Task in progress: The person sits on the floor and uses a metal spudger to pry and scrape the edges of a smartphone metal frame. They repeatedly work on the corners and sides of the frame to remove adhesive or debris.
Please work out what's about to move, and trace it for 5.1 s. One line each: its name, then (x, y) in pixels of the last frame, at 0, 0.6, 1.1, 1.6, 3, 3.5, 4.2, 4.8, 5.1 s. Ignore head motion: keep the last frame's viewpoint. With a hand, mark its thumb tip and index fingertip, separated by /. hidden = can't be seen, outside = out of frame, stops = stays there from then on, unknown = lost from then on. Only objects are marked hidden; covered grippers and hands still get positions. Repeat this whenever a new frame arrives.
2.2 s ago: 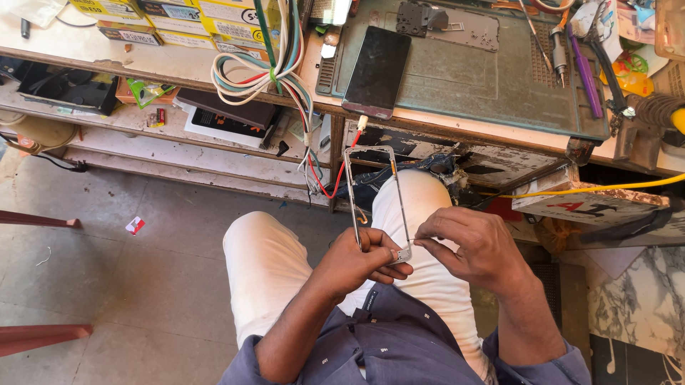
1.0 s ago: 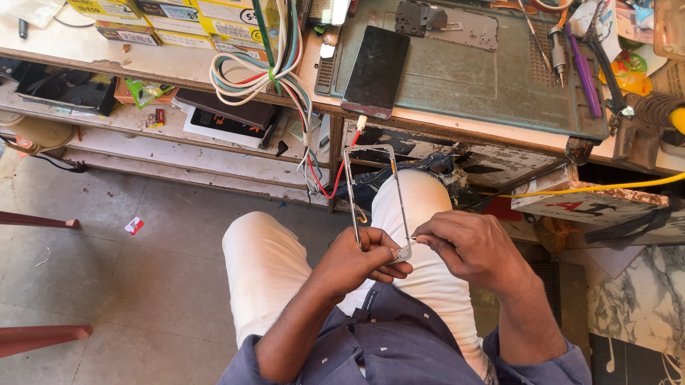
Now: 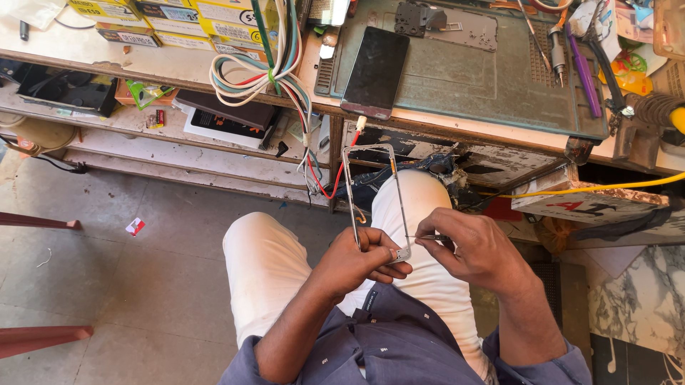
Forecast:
thin metal spudger: (428, 237) (420, 234) (426, 235) (427, 234) (426, 232) (418, 230) (424, 232) (430, 227) (434, 220)
left hand: (393, 251)/(398, 255) (392, 252)/(397, 257) (393, 252)/(398, 256) (393, 251)/(398, 257) (393, 253)/(397, 257) (394, 254)/(397, 258) (395, 256)/(399, 260) (397, 255)/(402, 246) (397, 252)/(395, 207)
right hand: (422, 244)/(425, 232) (425, 239)/(423, 228) (423, 238)/(425, 229) (421, 241)/(424, 229) (421, 239)/(424, 228) (424, 234)/(420, 225) (423, 235)/(424, 229) (422, 231)/(428, 223) (423, 220)/(428, 213)

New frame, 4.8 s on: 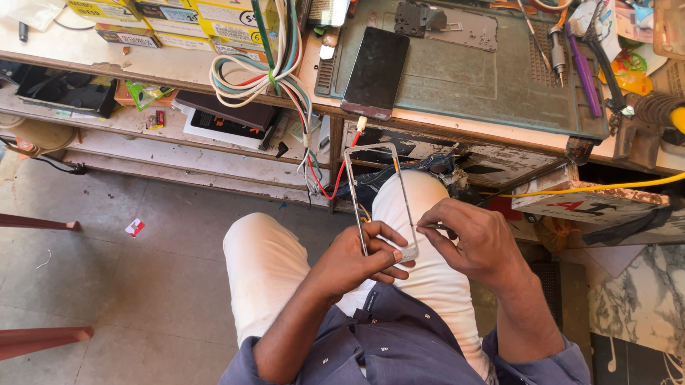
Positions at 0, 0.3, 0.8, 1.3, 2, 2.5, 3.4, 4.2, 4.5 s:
smartphone metal frame: (380, 203) (380, 195) (370, 193) (371, 182) (379, 178) stops
thin metal spudger: (430, 227) (434, 219) (425, 217) (409, 221) (411, 224) (411, 223) (405, 218) (404, 217) (409, 220)
left hand: (397, 254)/(402, 246) (397, 251)/(395, 206) (409, 259)/(396, 193) (392, 234)/(394, 205) (385, 227)/(390, 209) stops
right hand: (422, 230)/(428, 223) (424, 219)/(429, 212) (415, 216)/(420, 210) (401, 223)/(407, 215) (400, 227)/(408, 216) (403, 223)/(404, 216) (405, 220)/(405, 216) (404, 218)/(404, 214) (400, 223)/(404, 215)

